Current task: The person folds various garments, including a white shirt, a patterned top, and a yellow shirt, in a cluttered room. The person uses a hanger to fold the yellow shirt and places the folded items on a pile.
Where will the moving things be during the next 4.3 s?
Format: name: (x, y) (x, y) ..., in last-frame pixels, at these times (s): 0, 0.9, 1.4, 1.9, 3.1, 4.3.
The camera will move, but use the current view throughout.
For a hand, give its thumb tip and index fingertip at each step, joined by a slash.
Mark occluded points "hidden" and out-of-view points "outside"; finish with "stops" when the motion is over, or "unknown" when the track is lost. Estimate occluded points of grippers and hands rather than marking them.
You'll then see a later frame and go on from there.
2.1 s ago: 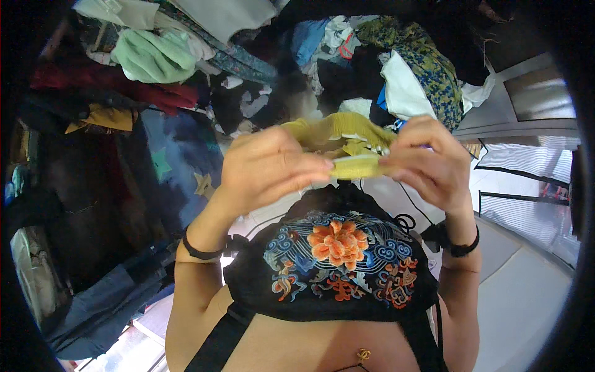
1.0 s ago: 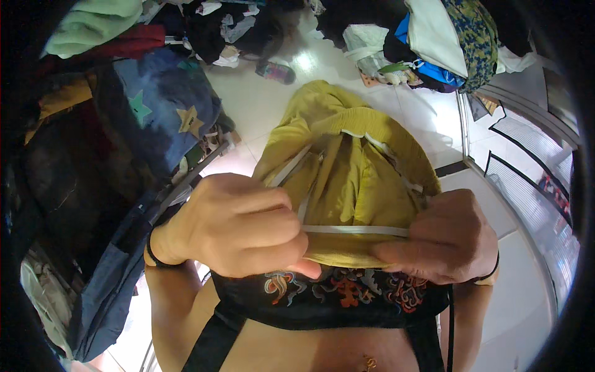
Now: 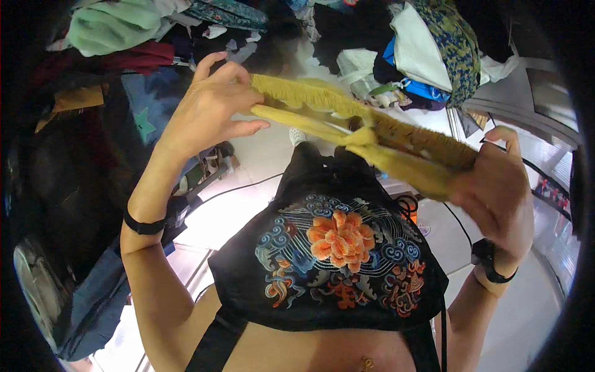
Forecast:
mustard yellow shorts: (358, 135) (347, 100) (359, 86) outside (338, 112) (259, 63)
left hand: (250, 122)/(259, 100) (176, 109)/(174, 80) (149, 80)/(151, 56) unknown
right hand: (461, 192)/(472, 185) (513, 132)/(524, 124) (532, 125)/(535, 103) unknown

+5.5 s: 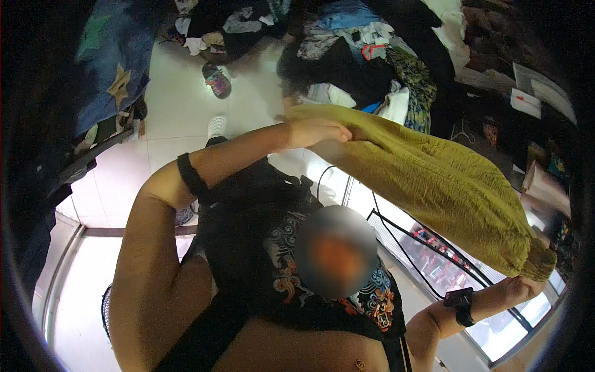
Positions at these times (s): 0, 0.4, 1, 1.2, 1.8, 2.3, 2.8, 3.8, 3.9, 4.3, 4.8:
mustard yellow shorts: (428, 181) (437, 191) (430, 188) (434, 181) (476, 130) (524, 248) (448, 281) (418, 96) (426, 91) (409, 98) (417, 147)
left hand: (342, 138)/(350, 138) (380, 141)/(384, 160) (379, 144)/(380, 133) (390, 154)/(399, 107) (440, 24)/(430, 19) (471, 111)/(460, 92) (380, 221)/(391, 220) (431, 74)/(438, 99) (429, 58)/(436, 84) (384, 18)/(382, 44) (424, 83)/(426, 73)
right hand: (522, 279)/(527, 264) (521, 276)/(526, 266) (511, 261)/(512, 258) (512, 259)/(514, 256) (538, 233)/(545, 215) (524, 290)/(544, 263) (293, 244)/(271, 169) (434, 145)/(421, 124) (450, 138)/(437, 121) (448, 130)/(438, 118) (455, 176)/(456, 155)

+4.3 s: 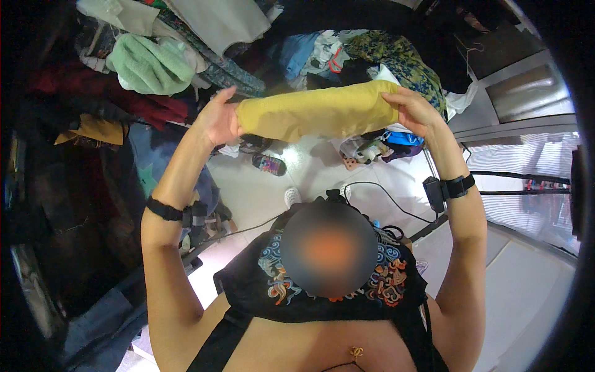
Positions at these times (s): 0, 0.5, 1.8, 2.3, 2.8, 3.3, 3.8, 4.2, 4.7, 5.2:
mustard yellow shorts: (318, 112) (339, 150) (442, 70) (438, 62) (444, 65) (426, 83) (421, 86) (424, 85) (422, 88) (421, 79)
left hand: (239, 91)/(262, 101) (270, 117)/(281, 97) (429, 4)/(419, 4) (430, 2)/outside (417, 20)/(414, 18) (395, 75)/(397, 65) (402, 50)/(400, 55) (401, 48)/(396, 50) (410, 65)/(406, 55) (380, 82)/(386, 70)
right hand: (385, 92)/(374, 89) (414, 136)/(407, 109) (497, 52)/(499, 54) (479, 42)/(477, 41) (485, 70)/(484, 67) (449, 114)/(451, 106) (457, 81)/(456, 87) (458, 81)/(456, 85) (453, 86)/(453, 84) (456, 85)/(457, 75)

